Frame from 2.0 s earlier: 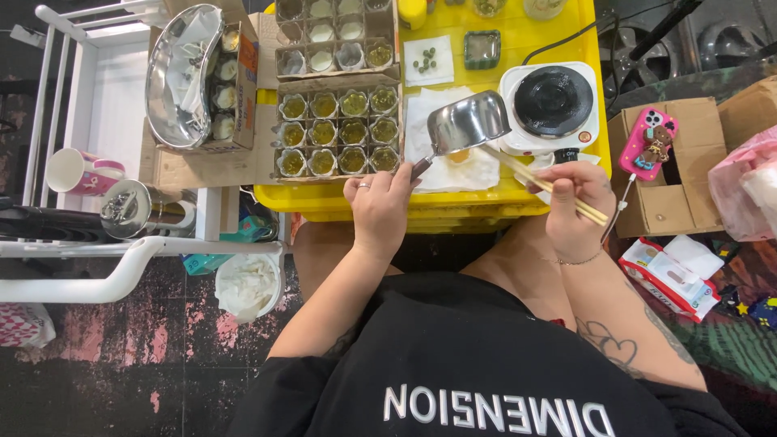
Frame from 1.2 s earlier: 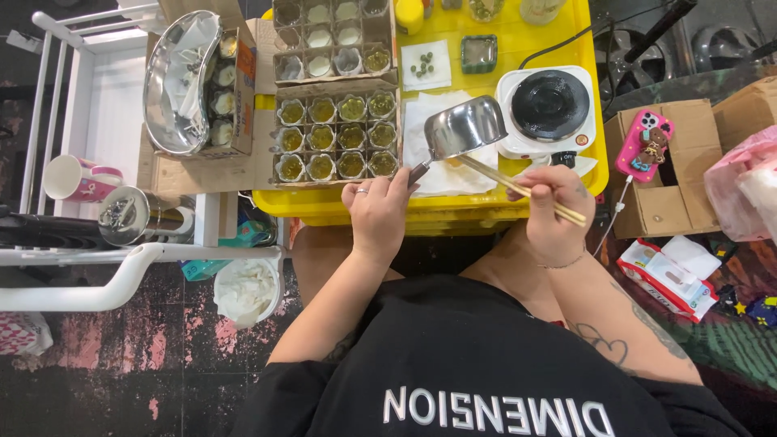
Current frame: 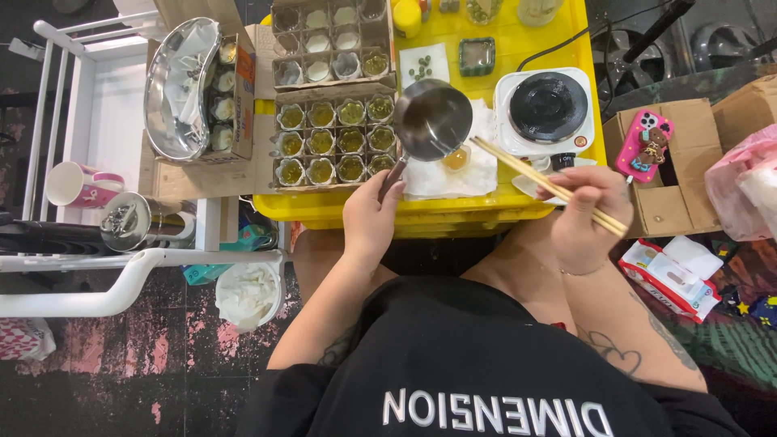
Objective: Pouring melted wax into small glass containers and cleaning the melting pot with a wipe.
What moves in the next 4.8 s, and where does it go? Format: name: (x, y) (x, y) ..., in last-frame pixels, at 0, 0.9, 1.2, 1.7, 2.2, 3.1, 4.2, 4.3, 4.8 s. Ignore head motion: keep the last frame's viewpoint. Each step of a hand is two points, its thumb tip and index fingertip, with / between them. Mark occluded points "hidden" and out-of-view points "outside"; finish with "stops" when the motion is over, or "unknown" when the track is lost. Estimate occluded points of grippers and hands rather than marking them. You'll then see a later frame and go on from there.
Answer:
small steel melting pot with brown handle: (432, 120) (457, 101) (443, 93) (439, 95) (439, 108) stops
pair of wooden chopsticks: (549, 186) (519, 109) (483, 95) (471, 115) (470, 120) (470, 135) stops
small glass jar of yellow wax: (455, 158) (455, 158) (455, 158) (455, 158) (455, 158) (456, 162) (359, 39) (366, 33) (382, 53)
white wet wipe: (529, 183) (529, 183) (529, 183) (529, 183) (529, 183) (529, 183) (529, 183) (529, 183) (554, 181)
left hand: (402, 183)/(395, 172) (410, 143)/(424, 157) (405, 118)/(416, 139) (418, 131)/(399, 139) (458, 178)/(439, 145) (468, 178)/(443, 154) (373, 56)/(342, 36) (379, 50)/(350, 32) (391, 70)/(364, 52)
right hand: (584, 193)/(573, 175) (522, 102)/(523, 99) (498, 83)/(499, 84) (483, 129)/(489, 108) (488, 152)/(490, 123) (563, 226)/(577, 211) (543, 229)/(563, 209) stops

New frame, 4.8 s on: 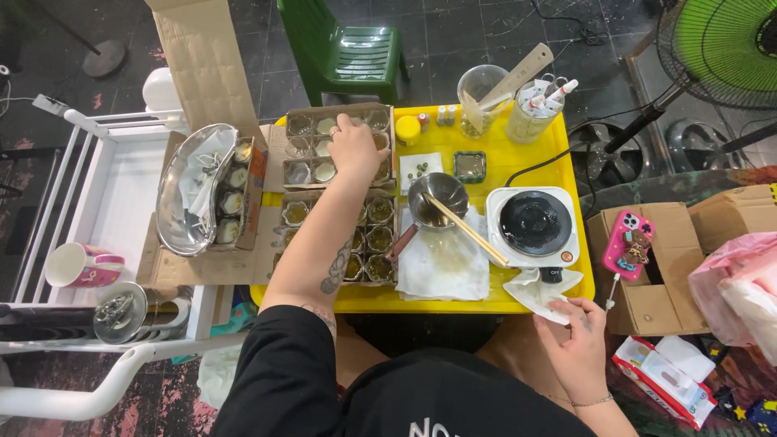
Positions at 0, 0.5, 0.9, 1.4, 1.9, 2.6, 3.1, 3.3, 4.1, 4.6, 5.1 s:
white wet wipe: (541, 293) (545, 296) (552, 328) outside outside outside outside outside (496, 304) (483, 285) (480, 268)
left hand: (387, 156)/(362, 140) (382, 152)/(363, 136) (405, 172)/(390, 152) (530, 386)/(544, 361) (492, 366)/(501, 363) (479, 386)/(490, 378) (461, 392)/(471, 383) (460, 398)/(469, 387) (452, 329)/(455, 320) (451, 304)/(455, 299) (447, 299)/(451, 294)
right hand: (537, 322)/(553, 304) (550, 327)/(554, 308) (581, 318)/(577, 309) (556, 370)/(550, 359) (505, 393)/(511, 368) (486, 407)/(478, 399) (499, 399)/(482, 371) (469, 414)/(460, 410) (535, 264)/(512, 244) (512, 253)/(507, 247) (503, 244)/(503, 238)

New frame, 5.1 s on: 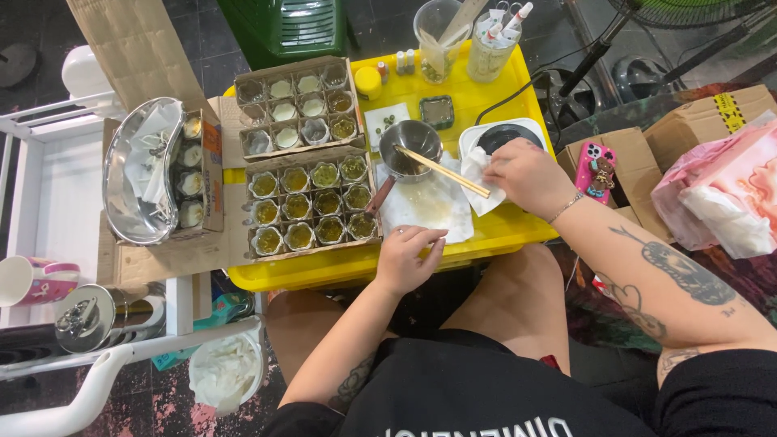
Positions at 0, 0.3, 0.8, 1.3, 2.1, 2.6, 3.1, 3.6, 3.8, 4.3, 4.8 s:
white wet wipe: (481, 180) (477, 168) (488, 143) (530, 137) (520, 146) (524, 143) (529, 133) (491, 128) (486, 135) (510, 154) (501, 158)
right hand: (487, 181)/(487, 175) (488, 170)/(476, 163) (499, 147)/(486, 142) (550, 135)/(536, 130) (539, 156)/(529, 157) (537, 160)/(532, 158) (536, 139)/(525, 134) (504, 134)/(490, 131) (501, 141)/(483, 136) (526, 151)/(521, 132) (508, 168)/(505, 158)

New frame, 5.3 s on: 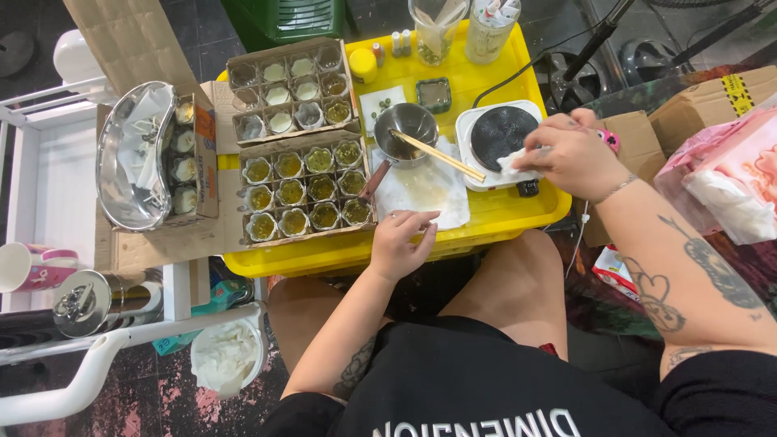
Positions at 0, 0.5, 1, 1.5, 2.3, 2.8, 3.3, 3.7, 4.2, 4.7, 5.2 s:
white wet wipe: (515, 165) (477, 122) (531, 135) (473, 123) (479, 162) (476, 110) (537, 134) (545, 137) (504, 122) (511, 162) (472, 145)
right hand: (537, 165)/(522, 169) (484, 125)/(482, 128) (536, 136)/(549, 143) (480, 128)/(480, 133) (479, 161)/(482, 161) (483, 111)/(483, 113) (540, 134)/(550, 138) (546, 142)/(541, 132) (510, 126)/(513, 127) (524, 162)/(521, 165) (473, 141)/(472, 147)

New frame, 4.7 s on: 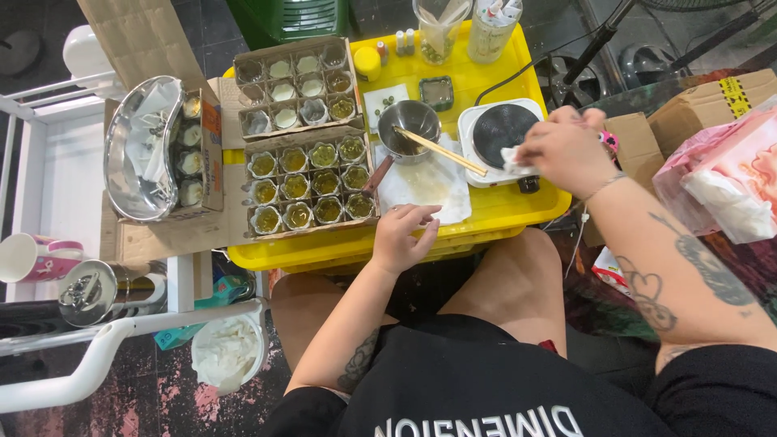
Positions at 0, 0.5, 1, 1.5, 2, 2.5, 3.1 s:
white wet wipe: (515, 160) (476, 142) (512, 108) (529, 135) (472, 123) (504, 105) (550, 154)
right hand: (528, 160)/(525, 163) (478, 139)/(476, 145) (516, 109)/(523, 109) (536, 143)/(541, 140) (483, 127)/(479, 125) (513, 108)/(511, 107) (552, 150)/(557, 148)

